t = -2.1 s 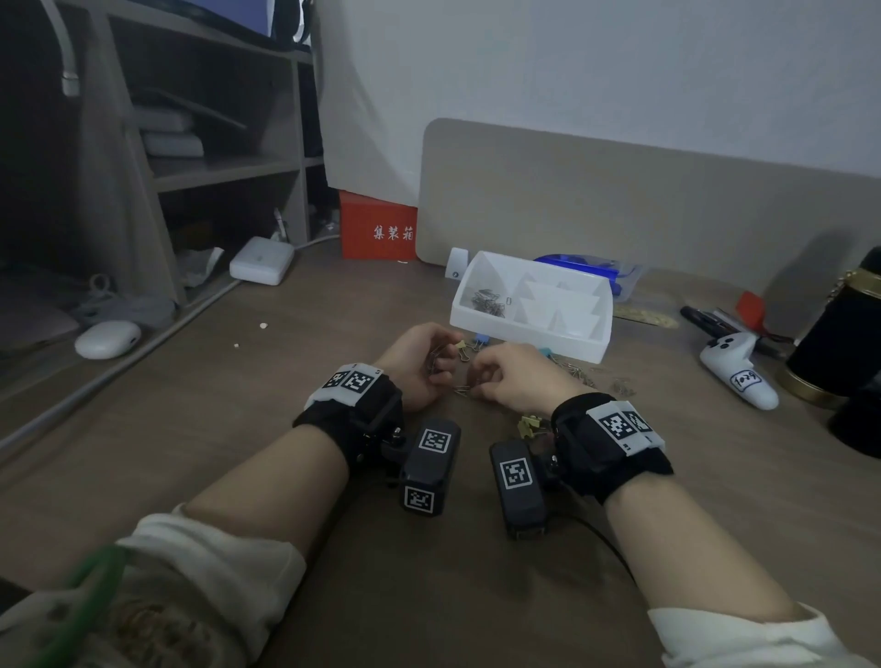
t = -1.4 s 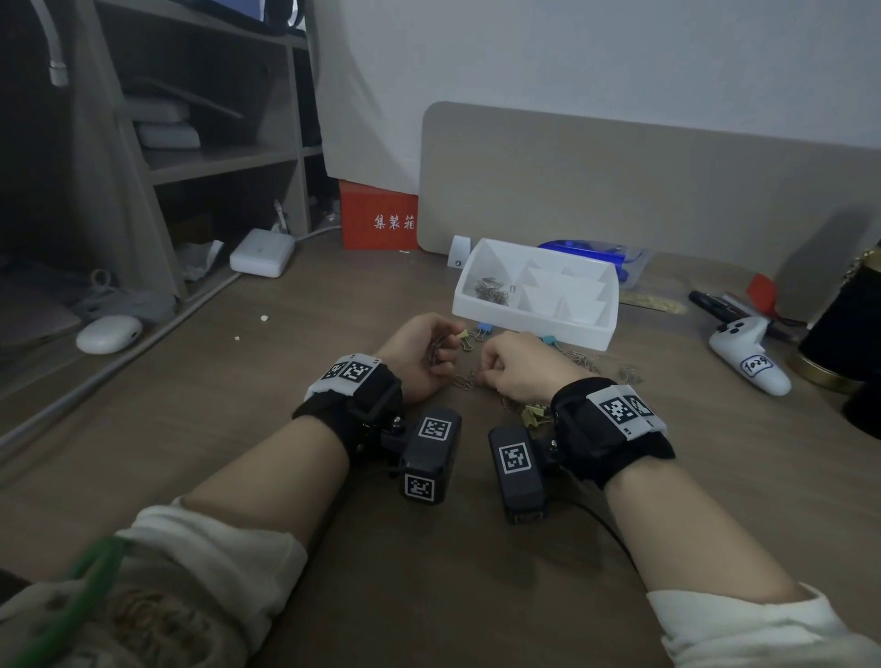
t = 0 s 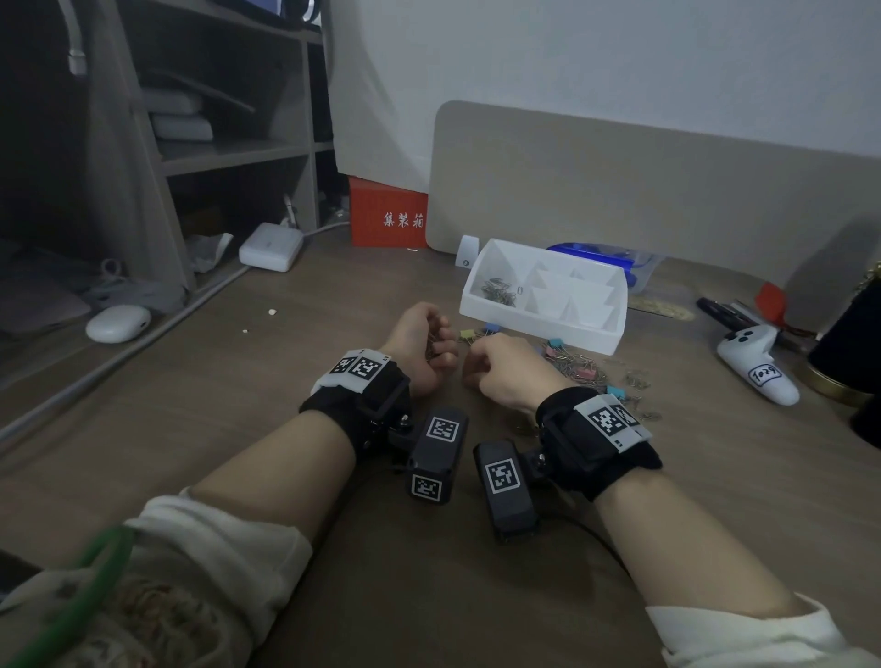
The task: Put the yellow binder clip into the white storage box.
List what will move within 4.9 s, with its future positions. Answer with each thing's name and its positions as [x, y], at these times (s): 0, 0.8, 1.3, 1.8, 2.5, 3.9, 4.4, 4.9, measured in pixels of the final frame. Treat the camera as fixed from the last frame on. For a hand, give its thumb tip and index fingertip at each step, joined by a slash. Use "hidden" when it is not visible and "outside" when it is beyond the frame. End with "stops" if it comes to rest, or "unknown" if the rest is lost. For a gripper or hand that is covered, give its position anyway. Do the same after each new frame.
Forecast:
bunch of silver paper clips: hidden [439, 351] [458, 351] [457, 353] [459, 352] hidden hidden [452, 350]
left hand: [445, 315]/[441, 323] [452, 320]/[458, 330] [477, 336]/[476, 346] [478, 337]/[479, 349] [476, 335]/[480, 348] [463, 331]/[456, 334] [472, 333]/[467, 339] [474, 334]/[475, 344]
right hand: [477, 376]/[464, 378] [494, 317]/[487, 317] [487, 323]/[483, 324] [505, 405]/[507, 383] [503, 388]/[506, 394] [476, 376]/[483, 371] [486, 388]/[489, 390] [495, 370]/[490, 376]

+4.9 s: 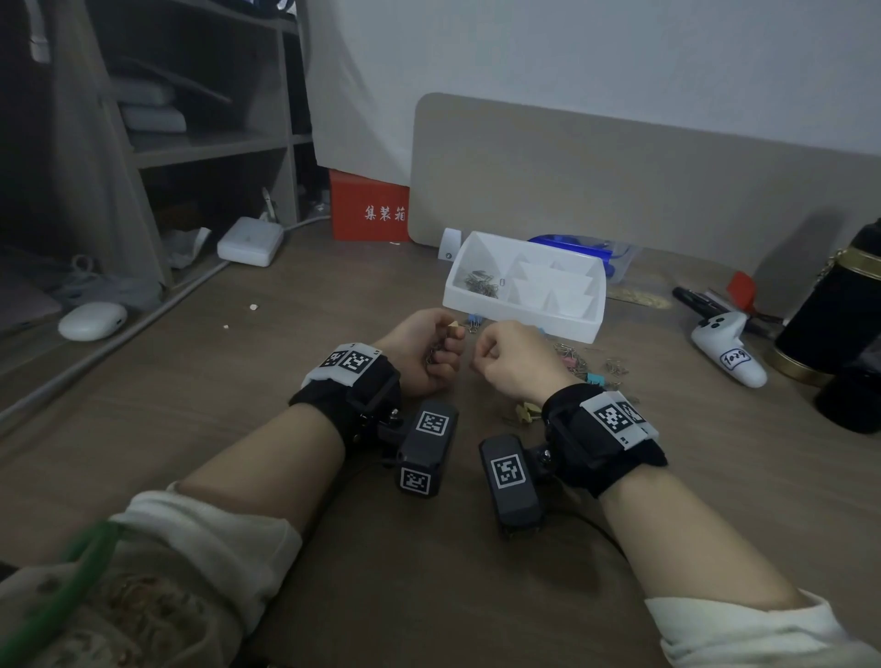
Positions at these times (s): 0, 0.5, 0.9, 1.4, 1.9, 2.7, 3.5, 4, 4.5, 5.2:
left hand: [458, 325]/[458, 335] [474, 329]/[472, 340] [473, 326]/[463, 336] [469, 325]/[459, 335] [467, 325]/[459, 337] [467, 325]/[463, 339] [466, 326]/[462, 340] [465, 325]/[463, 340] [459, 318]/[463, 342] [433, 321]/[434, 317]
right hand: [479, 360]/[473, 366] [459, 317]/[461, 318] [510, 320]/[500, 323] [496, 382]/[502, 370] [512, 366]/[503, 373] [478, 377]/[479, 381] [497, 428]/[494, 408] [501, 404]/[498, 404] [489, 371]/[496, 378] [443, 297]/[423, 301]

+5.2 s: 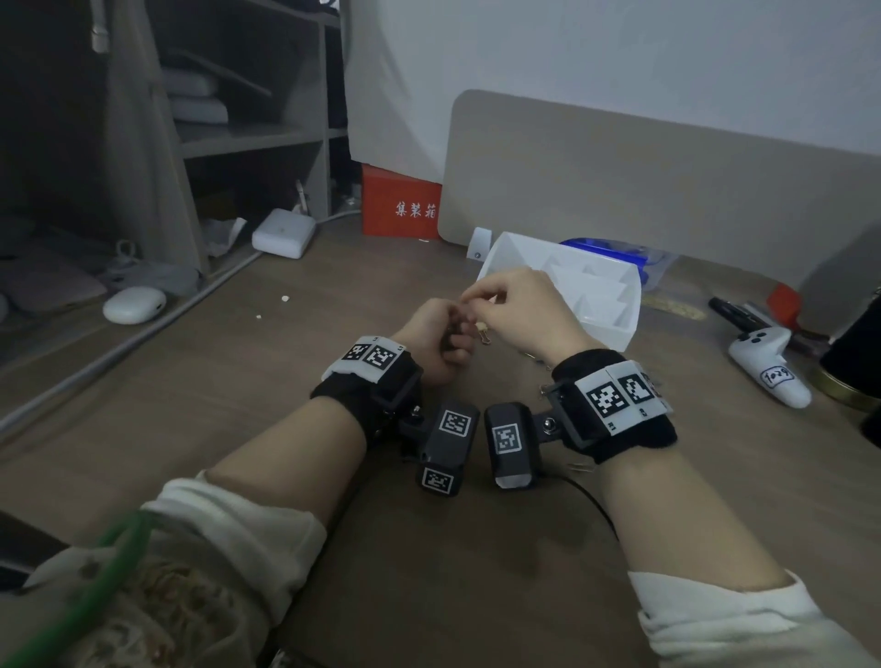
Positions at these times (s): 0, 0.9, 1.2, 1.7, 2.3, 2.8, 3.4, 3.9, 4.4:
blue binder clip: [504, 326] [504, 326] [504, 326] [504, 326] [504, 326] [496, 333] [487, 341] [485, 324] [483, 301]
yellow binder clip: [482, 328] hidden hidden hidden hidden hidden hidden [523, 357] [523, 357]
left hand: [463, 321]/[465, 317] [454, 309]/[454, 317] stops
right hand: [475, 298]/[455, 301] [494, 336]/[479, 339] [510, 327]/[495, 326] [491, 335]/[481, 316] [500, 320]/[476, 316] [500, 344]/[481, 341] [486, 346]/[494, 337] [487, 330]/[485, 318] [481, 307]/[481, 309]

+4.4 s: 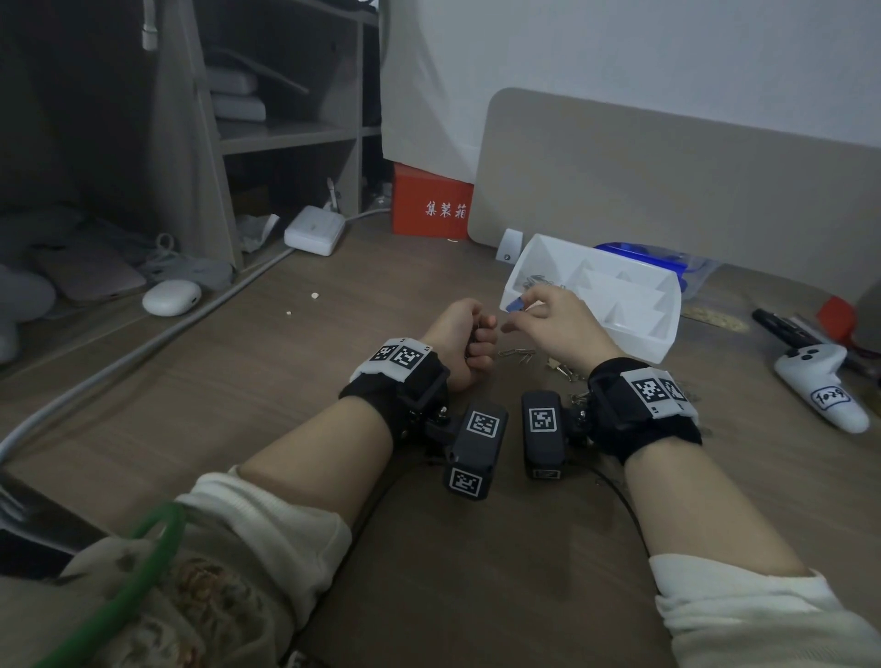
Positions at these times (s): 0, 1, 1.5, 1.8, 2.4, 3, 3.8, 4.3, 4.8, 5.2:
left hand: [481, 310]/[488, 323] [483, 310]/[488, 323] [482, 311]/[490, 324] [483, 310]/[490, 324] [483, 312]/[489, 324] [483, 312]/[489, 324] [482, 311]/[489, 325] [489, 315]/[498, 331] [499, 323]/[502, 327] [494, 320]/[486, 325]
right hand: [512, 311]/[511, 313] [536, 326]/[519, 305] [529, 333]/[503, 340] [510, 356]/[495, 343] [535, 360]/[511, 352] [531, 361]/[520, 356] [531, 362]/[525, 358] [530, 323]/[520, 317] [490, 321]/[483, 317] [511, 309]/[500, 308]

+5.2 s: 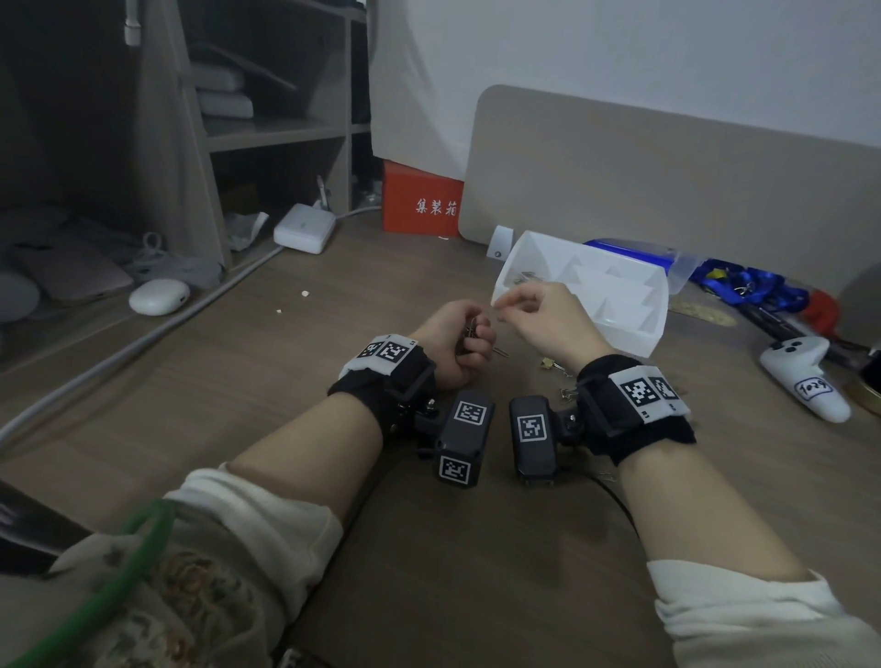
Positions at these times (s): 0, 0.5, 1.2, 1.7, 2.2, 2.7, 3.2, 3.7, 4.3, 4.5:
bunch of silver paper clips: [469, 328] [467, 326] [491, 340] [499, 338] [507, 335] [514, 333] stops
blue binder clip: hidden hidden [533, 331] [533, 331] [576, 344] hidden hidden hidden hidden hidden
left hand: [485, 316]/[477, 321] [481, 304]/[479, 322] [498, 304]/[515, 328] [524, 312]/[517, 320] [526, 306]/[526, 318] stops
right hand: [501, 305]/[491, 304] [505, 352]/[498, 356] [512, 297]/[511, 294] [610, 329]/[596, 315] [564, 351]/[561, 342] [564, 345]/[569, 348] [569, 361]/[565, 354] [562, 349]/[563, 353] [632, 328]/[613, 321] [632, 345]/[614, 335]

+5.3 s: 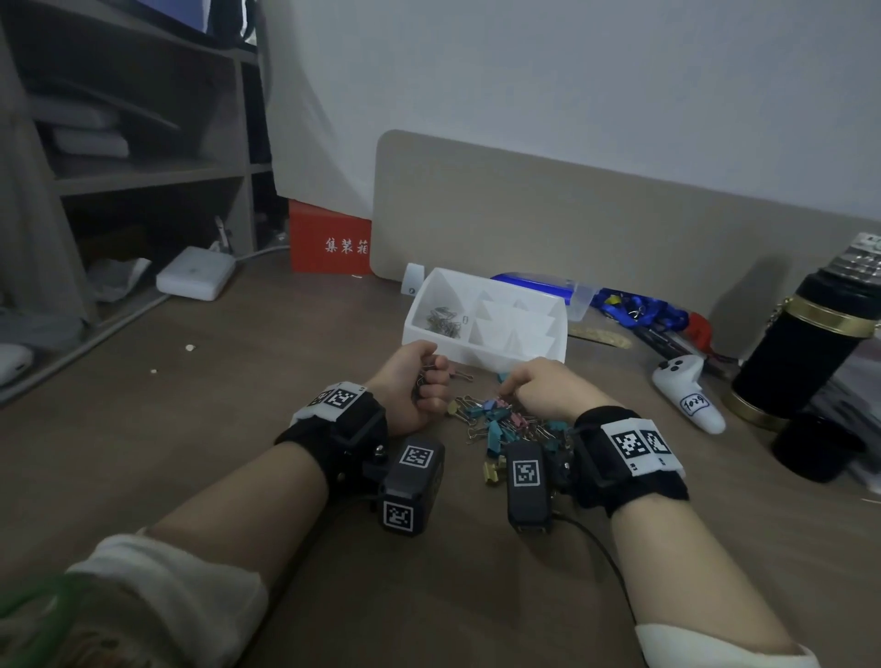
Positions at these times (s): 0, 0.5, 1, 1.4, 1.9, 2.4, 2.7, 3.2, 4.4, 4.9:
bunch of silver paper clips: [421, 375] [422, 379] [424, 376] [425, 375] [433, 381] [453, 389] [446, 390] stops
left hand: [437, 350]/[435, 364] [438, 350]/[437, 365] [439, 352]/[438, 364] [439, 351]/[438, 363] [450, 353]/[449, 368] [478, 372]/[469, 383] [464, 371]/[453, 378] [466, 371]/[460, 383] stops
right hand: [528, 391]/[492, 397] [493, 393]/[489, 388] [491, 396]/[494, 399] [488, 390]/[491, 406] [497, 336]/[496, 346] [480, 358]/[467, 365] [540, 399]/[526, 386] [520, 417]/[517, 410] [493, 407]/[494, 404] [498, 410]/[494, 402]

